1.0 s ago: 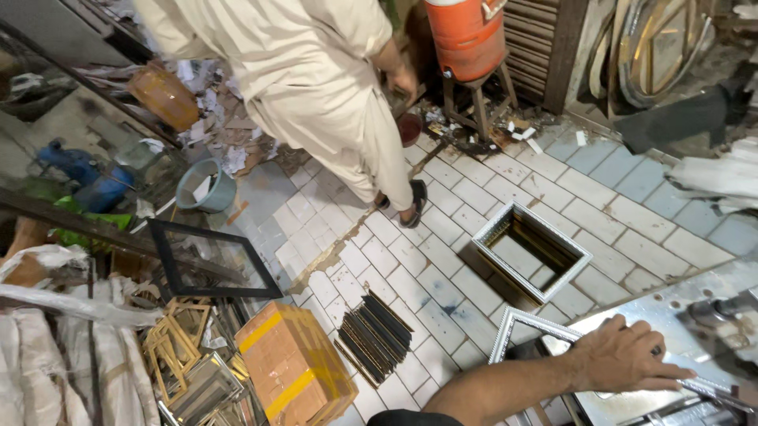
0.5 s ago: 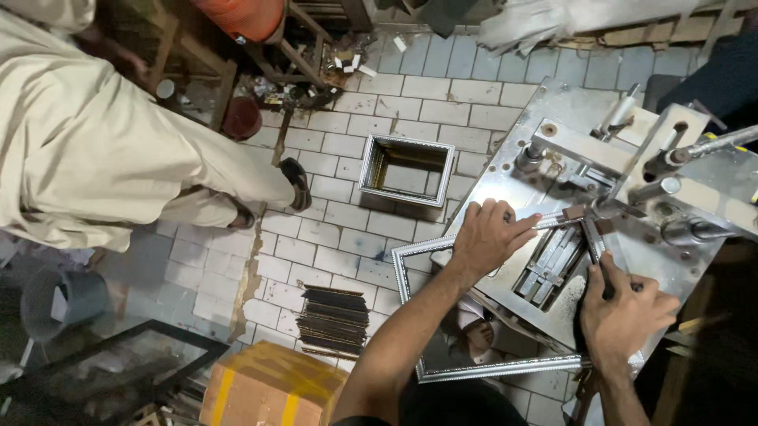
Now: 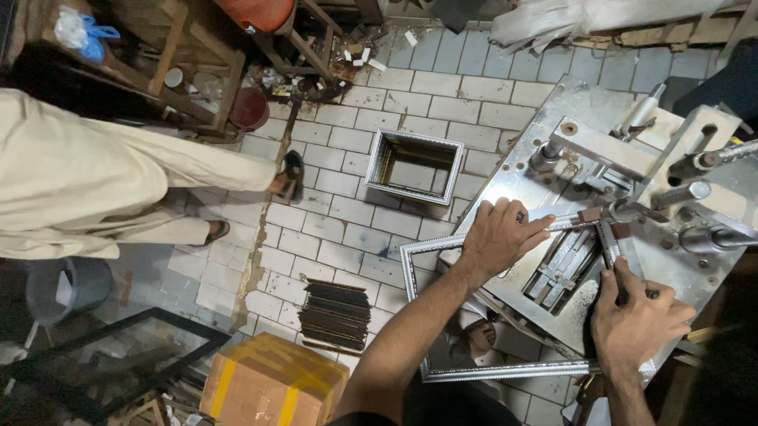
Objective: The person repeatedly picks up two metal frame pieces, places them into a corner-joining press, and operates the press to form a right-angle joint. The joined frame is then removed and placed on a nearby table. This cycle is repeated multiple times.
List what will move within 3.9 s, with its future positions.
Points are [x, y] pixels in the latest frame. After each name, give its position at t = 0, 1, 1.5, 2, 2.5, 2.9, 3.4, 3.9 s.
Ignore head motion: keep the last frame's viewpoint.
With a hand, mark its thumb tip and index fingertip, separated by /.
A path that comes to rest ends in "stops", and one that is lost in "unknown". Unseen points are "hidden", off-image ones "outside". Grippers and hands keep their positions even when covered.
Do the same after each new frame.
left hand: [545, 238]/[551, 219] [547, 238]/[553, 216] [550, 235]/[556, 210] stops

